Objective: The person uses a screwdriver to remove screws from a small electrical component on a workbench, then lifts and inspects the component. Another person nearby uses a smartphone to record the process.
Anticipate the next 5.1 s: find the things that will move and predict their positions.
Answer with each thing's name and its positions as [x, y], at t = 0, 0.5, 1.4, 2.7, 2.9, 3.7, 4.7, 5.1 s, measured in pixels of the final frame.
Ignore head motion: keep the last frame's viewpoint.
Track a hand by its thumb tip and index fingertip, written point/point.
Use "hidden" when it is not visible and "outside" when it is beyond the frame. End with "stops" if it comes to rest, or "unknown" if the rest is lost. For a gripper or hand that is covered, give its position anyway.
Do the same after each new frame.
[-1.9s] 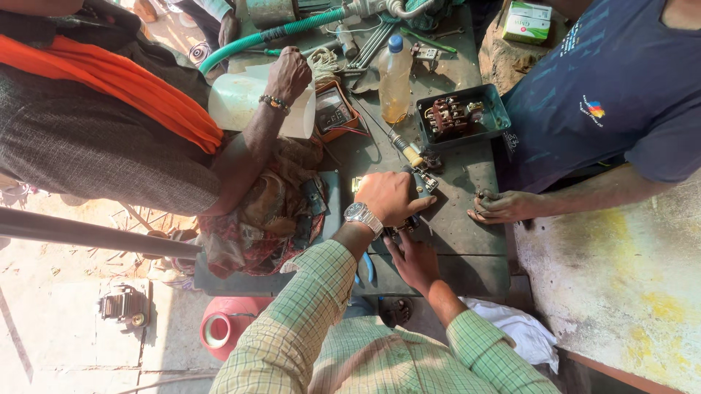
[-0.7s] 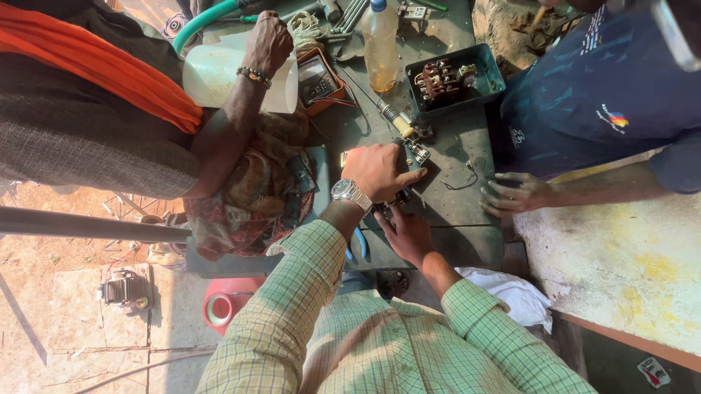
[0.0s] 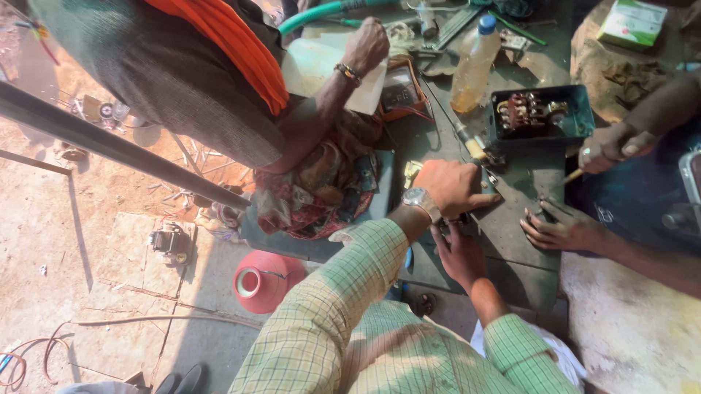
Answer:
dark teal metal starter box: [458, 217] [449, 206] [450, 215] [448, 207] [447, 207] [450, 207] [450, 206] [456, 213]

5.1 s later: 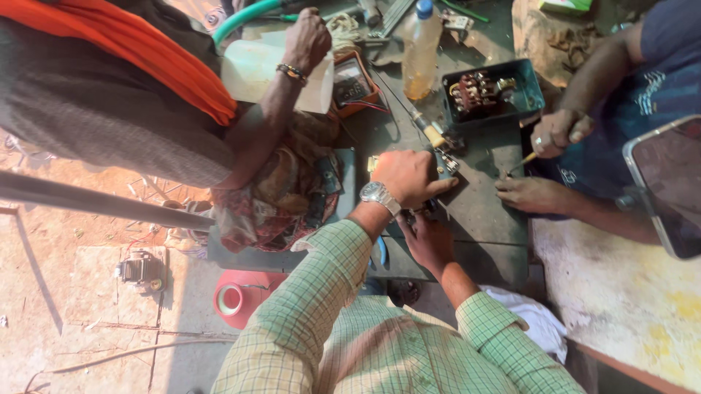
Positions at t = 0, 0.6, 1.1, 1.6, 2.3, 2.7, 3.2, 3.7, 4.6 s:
right hand: [398, 219]/[408, 210] [396, 224]/[407, 210] [400, 225]/[411, 214] [399, 228]/[413, 197] [393, 229]/[408, 203] [392, 228]/[406, 204] [388, 225]/[405, 197] stops

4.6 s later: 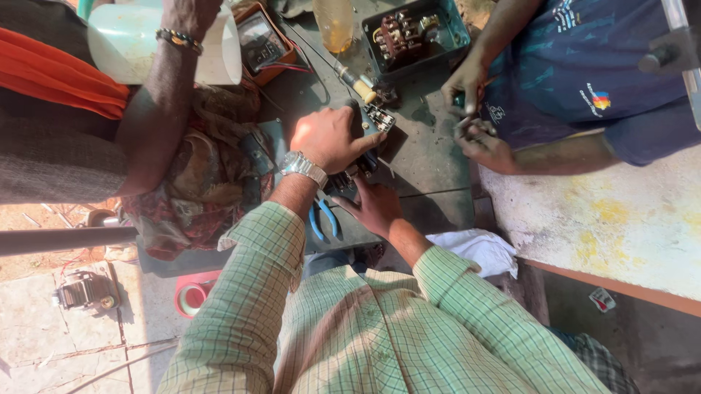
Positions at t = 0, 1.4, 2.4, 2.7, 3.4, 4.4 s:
dark teal metal starter box: [353, 166] [350, 168] [359, 181] [354, 168] [359, 158] [349, 161]
left hand: [385, 140]/[343, 132] [383, 140]/[343, 132] [386, 165]/[346, 158] [385, 151]/[342, 143] [382, 138]/[336, 126] [378, 135]/[333, 127]
right hand: [335, 201]/[348, 167] [335, 201]/[348, 165] [395, 168]/[392, 165] [397, 175]/[394, 171] [376, 177]/[381, 172] [370, 178]/[369, 167]

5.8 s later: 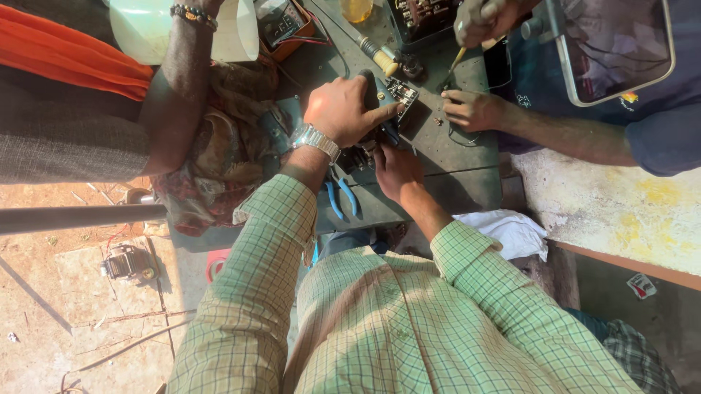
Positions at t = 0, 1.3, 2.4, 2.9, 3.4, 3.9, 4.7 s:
dark teal metal starter box: [368, 140] [392, 236] [371, 183] [352, 171] stops
black contactor block with metal terminals: [401, 97] [401, 97] [401, 97] [392, 118] [329, 181] [322, 203] [309, 203]
small grey piece of sandpaper: hidden hidden hidden [407, 71] [381, 149] [371, 153] [368, 151]
left hand: [401, 112]/[359, 103] [150, 393]/[123, 336] [330, 176]/[325, 169] [314, 137]/[308, 111] [242, 134]/[310, 108] [230, 157]/[306, 124] [233, 156]/[299, 132]
right hand: [378, 152]/[378, 149] [472, 191]/[468, 189] [377, 133]/[403, 79] [359, 139]/[403, 69] [390, 157]/[385, 141] [382, 162]/[375, 157] [366, 165]/[365, 143]

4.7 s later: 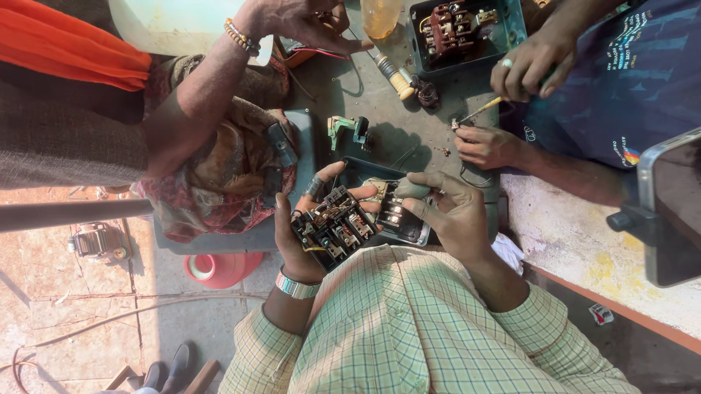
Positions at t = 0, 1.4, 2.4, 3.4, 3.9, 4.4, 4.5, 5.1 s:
black contactor block with metal terminals: [334, 228] [325, 217] [337, 219] [357, 216] [361, 211] [355, 208] [364, 223] [388, 236]
small grey piece of sandpaper: [412, 189] [449, 133] [460, 132] [462, 135] [463, 137] [430, 180] [430, 195] [445, 234]
small dark copper coil: [428, 94] [440, 107] [448, 109] [439, 117] [399, 143] stops
left hand: [273, 193]/[342, 162] [265, 185]/[327, 155] [276, 189]/[339, 158] [290, 196]/[347, 167] [294, 191]/[351, 166] [285, 186]/[348, 167] [310, 206]/[352, 173] [381, 249]/[368, 190]
right hand: [408, 205]/[409, 179] [443, 119]/[438, 116] [445, 130]/[446, 118] [460, 132]/[460, 116] [449, 137]/[456, 120] [436, 187]/[434, 168] [437, 200]/[436, 174] [451, 239]/[457, 222]

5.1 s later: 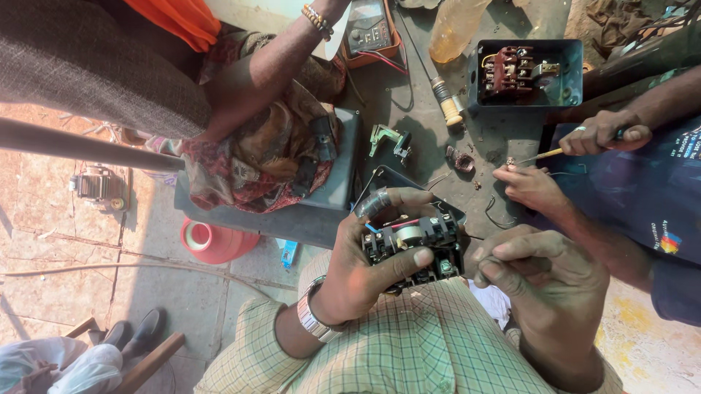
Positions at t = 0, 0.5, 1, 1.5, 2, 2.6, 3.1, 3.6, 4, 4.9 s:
small grey piece of sandpaper: [484, 260] [507, 276] [493, 258] [490, 259] [484, 269] [468, 270] [455, 271] [445, 253] [437, 256] [444, 252]
left hand: [427, 257]/[424, 198] [415, 249]/[418, 204] [420, 256]/[421, 206] [416, 257]/[416, 203] [416, 255]/[415, 202] [423, 257]/[411, 204] [423, 259]/[410, 203] [420, 256]/[404, 207] [426, 256]/[410, 202] [432, 257]/[417, 202]
right hand: [489, 267]/[500, 252] [502, 273]/[499, 261] [500, 258]/[488, 233] [495, 251]/[496, 234] [492, 268]/[494, 259] [475, 273]/[485, 253] [466, 281]/[479, 259] [449, 264]/[459, 252] [439, 266]/[442, 250] [449, 256]/[455, 242]

